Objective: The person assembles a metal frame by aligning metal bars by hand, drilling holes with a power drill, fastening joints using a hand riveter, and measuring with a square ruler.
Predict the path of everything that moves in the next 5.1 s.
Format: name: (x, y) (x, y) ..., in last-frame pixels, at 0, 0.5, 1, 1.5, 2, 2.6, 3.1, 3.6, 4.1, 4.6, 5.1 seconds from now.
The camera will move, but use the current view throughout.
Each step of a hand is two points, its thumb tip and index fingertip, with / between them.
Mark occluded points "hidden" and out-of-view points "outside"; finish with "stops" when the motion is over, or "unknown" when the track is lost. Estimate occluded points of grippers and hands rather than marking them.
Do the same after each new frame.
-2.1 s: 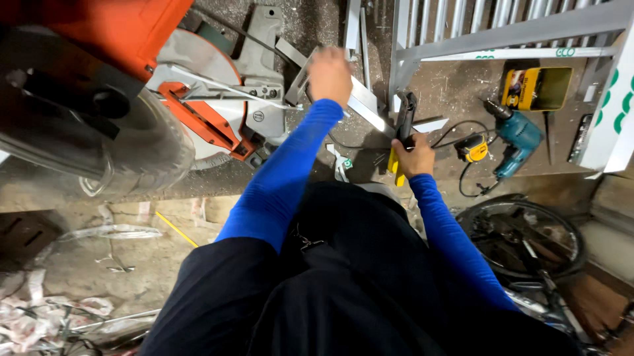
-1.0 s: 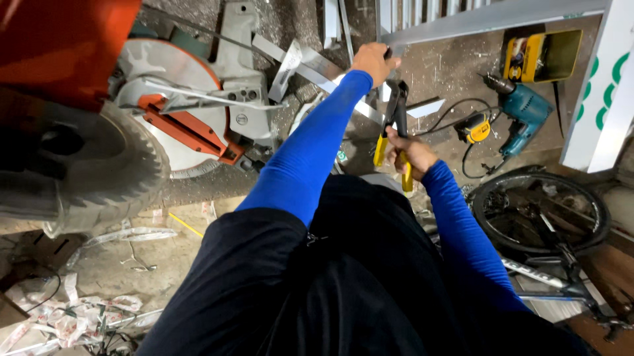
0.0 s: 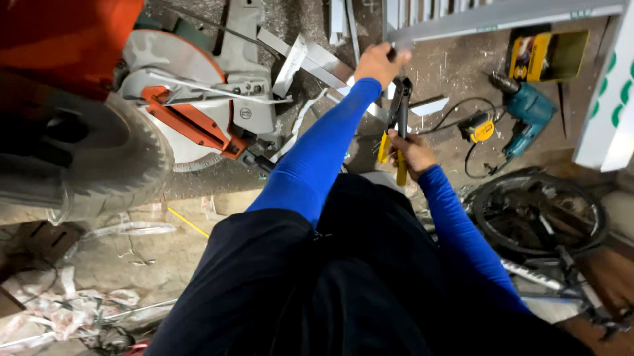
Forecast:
hand riveter with yellow grips: (398, 129) (428, 127) stops
aluminum frame with bars: (510, 18) (494, 10) (476, 9) (468, 14) (478, 12) (489, 4) (488, 6) (506, 7) (499, 13) (492, 9) outside
steel square ruler: (315, 54) (315, 54) (315, 54) (315, 54) (315, 54) (329, 69) (344, 63) (415, 62) (440, 77) (447, 60) (450, 59)
left hand: (411, 55)/(389, 48) (416, 58)/(384, 29) (404, 54)/(389, 29) (401, 56)/(389, 29) (397, 64)/(386, 32) (321, 64)/(305, 50) (317, 37)/(312, 44) (372, 57)/(380, 59) (400, 66)/(409, 70) (403, 59)/(416, 66) (403, 55)/(412, 59)
right hand: (391, 134)/(391, 142) (419, 111)/(425, 116) (398, 52)/(414, 28) (396, 53)/(414, 20) (397, 56)/(416, 24) (402, 54)/(417, 27) (413, 53)/(430, 35) (464, 27)/(463, 28) (432, 54)/(453, 37) (458, 36)/(463, 28) (481, 19)/(471, 12)

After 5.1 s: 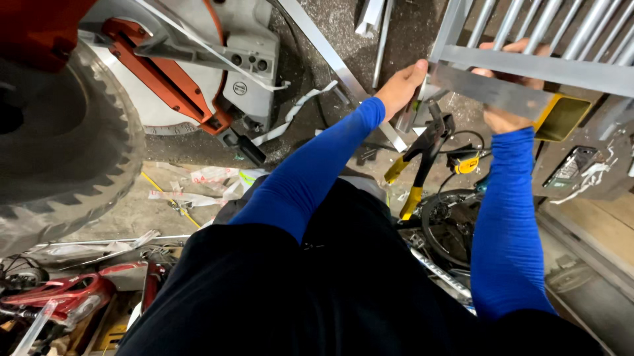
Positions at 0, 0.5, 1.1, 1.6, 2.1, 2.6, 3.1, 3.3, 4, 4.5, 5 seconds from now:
aluminum frame with bars: (545, 42) (539, 37) (550, 47) (548, 44) (550, 49) (551, 49) (551, 52) (553, 51) (553, 47) (554, 47) (559, 47)
left hand: (422, 63)/(428, 69) (416, 62)/(429, 69) (429, 64)/(436, 73) (429, 66)/(438, 74) (430, 70)/(438, 77) (432, 67)/(439, 76) (429, 72)/(434, 81) (429, 72)/(433, 82) (429, 71)/(435, 79) (435, 78)/(435, 79) (437, 78)/(437, 79)
right hand: (523, 63)/(515, 49) (541, 55)/(535, 57) (536, 68)/(531, 70) (532, 68)/(535, 71) (520, 76)/(530, 75) (521, 76)/(531, 74) (512, 78)/(524, 76) (512, 77)/(523, 74) (492, 84)/(518, 77) stops

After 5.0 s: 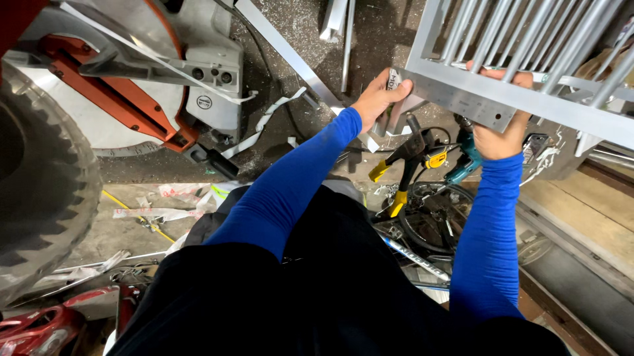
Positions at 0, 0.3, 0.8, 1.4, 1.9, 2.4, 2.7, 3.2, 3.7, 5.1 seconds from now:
hand riveter with yellow grips: (406, 161) (406, 161) (406, 161) (406, 161) (410, 192) (410, 210) (425, 207) (416, 197) (425, 234) (429, 233)
aluminum frame with bars: (525, 57) (525, 56) (528, 54) (543, 72) (529, 111) (529, 111) (488, 122) (493, 139) (494, 135) (500, 129)
steel square ruler: (439, 93) (435, 94) (440, 94) (395, 78) (322, 20) (317, 44) stops
left hand: (409, 84)/(409, 83) (407, 85)/(408, 83) (408, 86)/(408, 85) (361, 53)/(352, 57) (300, 16)/outside (399, 100)/(382, 74) (409, 98)/(409, 59) (410, 109)/(410, 74) (406, 101)/(408, 63) (402, 99)/(405, 59)
right hand: (466, 90)/(490, 84) (464, 95)/(486, 85) (469, 88)/(491, 82) (456, 81)/(466, 77) (396, 148)/(411, 144) (384, 165)/(389, 170) (389, 171)/(392, 173) (386, 164)/(393, 168) (394, 192)/(397, 195) (404, 186)/(392, 193)

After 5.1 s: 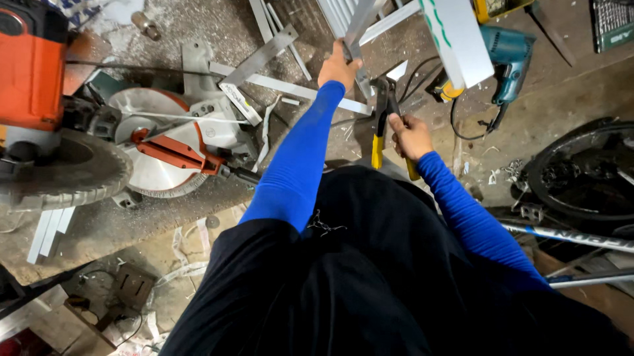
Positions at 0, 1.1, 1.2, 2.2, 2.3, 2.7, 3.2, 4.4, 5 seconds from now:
hand riveter with yellow grips: (387, 125) (375, 123) (374, 123) (367, 123) (367, 122) (377, 119) (372, 119) (437, 94) (426, 73)
left hand: (359, 63)/(340, 38) (357, 132)/(351, 137) (357, 130)/(351, 135) (359, 161)/(351, 150) (359, 159)/(350, 147) (357, 129)/(356, 134) (372, 156)/(356, 134) (364, 110)/(360, 110) (362, 59)/(355, 58)
right hand: (392, 117)/(393, 130) (378, 112)/(375, 128) (374, 111)/(370, 128) (367, 100)/(364, 121) (368, 100)/(364, 120) (373, 122)/(379, 125) (373, 99)/(360, 118) (424, 98)/(438, 95) (428, 85)/(439, 67)

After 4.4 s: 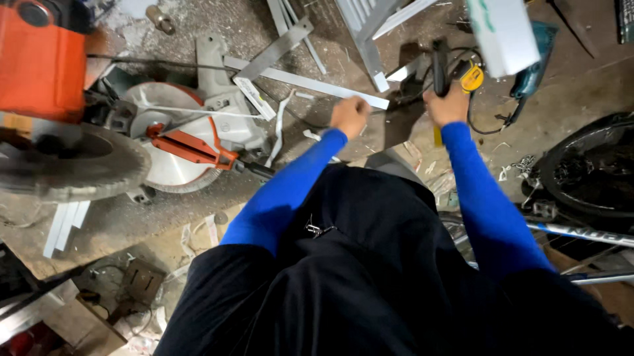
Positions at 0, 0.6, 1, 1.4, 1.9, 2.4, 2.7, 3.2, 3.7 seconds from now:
hand riveter with yellow grips: (440, 89) (428, 69) (432, 68) (434, 50) stops
aluminum frame with bars: (411, 12) (398, 7) outside outside outside outside outside outside outside
left hand: (368, 105)/(364, 105) (366, 55)/(359, 53) (371, 57)/(361, 57) (370, 70)/(362, 69) (350, 80)/(345, 76) (377, 10)/outside (369, 19)/outside (376, 23)/(389, 1) (369, 31)/outside
right hand: (427, 93)/(441, 90) (431, 80)/(442, 63) (429, 77)/(439, 62) (364, 63)/(373, 52) (375, 42)/(384, 38) (375, 51)/(389, 44) (380, 44)/(390, 40) (378, 44)/(388, 37) (378, 28)/(389, 22)

